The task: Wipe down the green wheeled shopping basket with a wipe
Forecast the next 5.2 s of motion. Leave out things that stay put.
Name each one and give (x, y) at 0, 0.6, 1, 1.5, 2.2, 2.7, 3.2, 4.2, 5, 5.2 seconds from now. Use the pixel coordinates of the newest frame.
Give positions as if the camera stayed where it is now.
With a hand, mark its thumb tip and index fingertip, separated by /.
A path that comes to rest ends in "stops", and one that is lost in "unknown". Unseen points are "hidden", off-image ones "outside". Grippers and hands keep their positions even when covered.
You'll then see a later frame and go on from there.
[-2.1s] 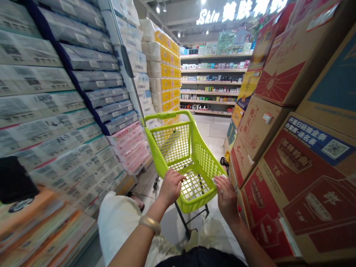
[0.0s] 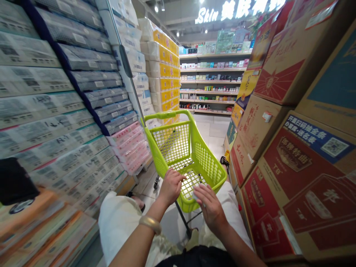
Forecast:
green wheeled shopping basket: (185, 159) (185, 158) (185, 158) (185, 158) (186, 158) (185, 158) (186, 158) (179, 158) (180, 163) (180, 164)
white wipe: (199, 187) (214, 181) (214, 179) (218, 178) (204, 184) (199, 184) (217, 177) (190, 192) (185, 193) (194, 180)
left hand: (179, 181)/(188, 181) (179, 181)/(188, 181) (179, 181)/(187, 181) (179, 181)/(187, 181) (179, 181)/(187, 181) (179, 181)/(187, 181) (179, 181)/(187, 182) (174, 181)/(182, 174) (178, 192)/(176, 201) (177, 194)/(175, 204)
right hand: (200, 199)/(193, 192) (209, 191)/(204, 184) (211, 188)/(205, 181) (215, 185)/(210, 178) (205, 193)/(199, 187) (202, 195)/(194, 189) (214, 186)/(208, 181) (188, 206)/(180, 199) (188, 206)/(180, 202) (193, 192)/(186, 188)

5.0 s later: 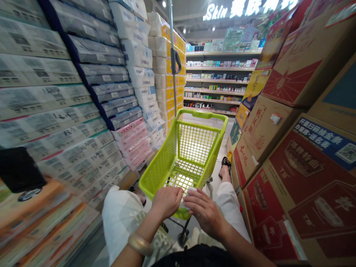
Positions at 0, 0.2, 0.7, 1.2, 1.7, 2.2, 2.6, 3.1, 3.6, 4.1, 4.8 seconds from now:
white wipe: (190, 191) (199, 179) (197, 178) (193, 183) (186, 194) (191, 185) (185, 192) (191, 183) (194, 177) (196, 177) (198, 169)
left hand: (182, 190)/(180, 199) (180, 192)/(178, 202) (180, 193)/(177, 202) (187, 210)/(182, 207) (185, 219)/(179, 209) (187, 218)/(179, 210) (186, 216)/(179, 209) stops
right hand: (192, 204)/(184, 200) (198, 191)/(191, 187) (194, 194)/(187, 192) (194, 195)/(187, 192) (188, 209)/(181, 205) (192, 197)/(185, 194) (187, 208)/(179, 204) (190, 196)/(184, 193) (193, 187)/(187, 185) (193, 188)/(187, 187) (196, 179)/(190, 179)

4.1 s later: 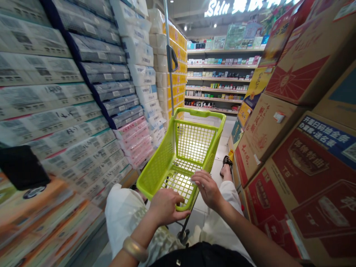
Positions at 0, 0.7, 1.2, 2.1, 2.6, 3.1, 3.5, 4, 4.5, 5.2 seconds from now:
white wipe: (197, 176) (200, 168) (192, 177) (191, 180) (203, 172) (204, 171) (204, 167) (194, 174) (193, 176) (205, 166)
left hand: (189, 213)/(182, 206) (187, 212)/(181, 206) (171, 198)/(171, 202) (187, 207)/(184, 187) (186, 204)/(186, 192) (184, 203)/(186, 192) (185, 203)/(186, 192) (183, 202)/(184, 194) stops
right hand: (195, 186)/(189, 185) (198, 178)/(192, 178) (190, 189)/(183, 187) (189, 192)/(180, 185) (199, 179)/(192, 174) (199, 178)/(192, 172) (200, 176)/(193, 169) (193, 180)/(186, 175) (190, 183)/(183, 178) (197, 177)/(191, 171)

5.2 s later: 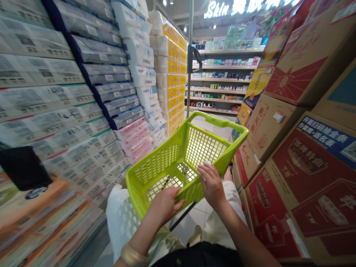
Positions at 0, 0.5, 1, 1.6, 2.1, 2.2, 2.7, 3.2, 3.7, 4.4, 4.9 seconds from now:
white wipe: (205, 165) (206, 165) (195, 172) (201, 167) (198, 169) (209, 164) (222, 161) (230, 163) (233, 161) (218, 166) (216, 166)
left hand: (182, 201)/(184, 193) (178, 200)/(180, 195) (175, 198)/(176, 195) (172, 196)/(173, 194) (190, 186)/(187, 175) (195, 184)/(191, 175) (191, 188)/(194, 182) stops
right hand: (198, 177)/(191, 171) (199, 177)/(192, 171) (193, 182)/(185, 176) (198, 179)/(190, 172) (196, 179)/(188, 173) (204, 174)/(197, 168) (217, 170)/(210, 164) (222, 170)/(216, 165) (227, 167)/(220, 162) (216, 173)/(208, 169) (212, 175)/(205, 171)

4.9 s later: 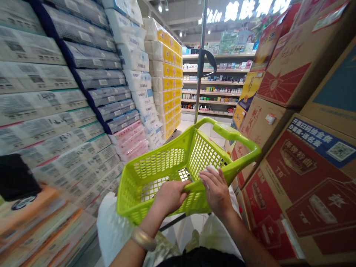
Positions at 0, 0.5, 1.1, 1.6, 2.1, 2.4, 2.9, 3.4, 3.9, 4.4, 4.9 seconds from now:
green wheeled shopping basket: (181, 168) (182, 168) (181, 168) (181, 168) (181, 167) (182, 167) (181, 166) (182, 164) (188, 160) stops
white wipe: (211, 170) (218, 168) (227, 164) (237, 159) (233, 161) (231, 162) (252, 157) (251, 157) (242, 166) (240, 172) (218, 181)
left hand: (186, 193)/(190, 186) (186, 193)/(190, 185) (187, 193)/(190, 185) (188, 193)/(190, 185) (188, 193)/(190, 186) (189, 193)/(190, 187) (184, 190)/(183, 183) (170, 166)/(172, 162) (225, 182)/(223, 162) (219, 193)/(214, 179) (195, 179)/(197, 188)
right hand: (207, 179)/(200, 175) (213, 175)/(206, 171) (221, 170)/(215, 166) (226, 168)/(220, 164) (224, 169)/(218, 165) (228, 168)/(222, 164) (254, 158)/(246, 155) (247, 162)/(239, 160) (234, 173)/(225, 170) (242, 183)/(232, 179) (224, 199)/(212, 193)

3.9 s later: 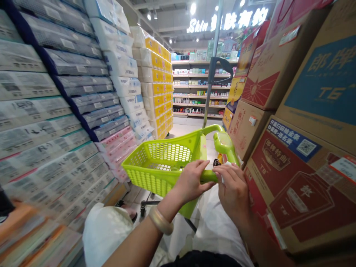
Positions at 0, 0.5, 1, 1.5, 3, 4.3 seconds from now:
green wheeled shopping basket: (177, 165) (180, 164) (177, 165) (175, 165) (171, 167) (170, 167)
white wipe: (226, 167) (224, 172) (203, 183) (209, 177) (210, 166) (187, 190)
left hand: (213, 183)/(210, 164) (206, 195)/(202, 182) (181, 182)/(185, 191) (176, 180)/(180, 193) (161, 183)/(163, 201) (168, 181)/(170, 197)
right hand: (219, 174)/(211, 172) (226, 183)/(217, 180) (208, 200)/(197, 195) (209, 193)/(198, 189) (212, 178)/(204, 172) (189, 201)/(177, 199)

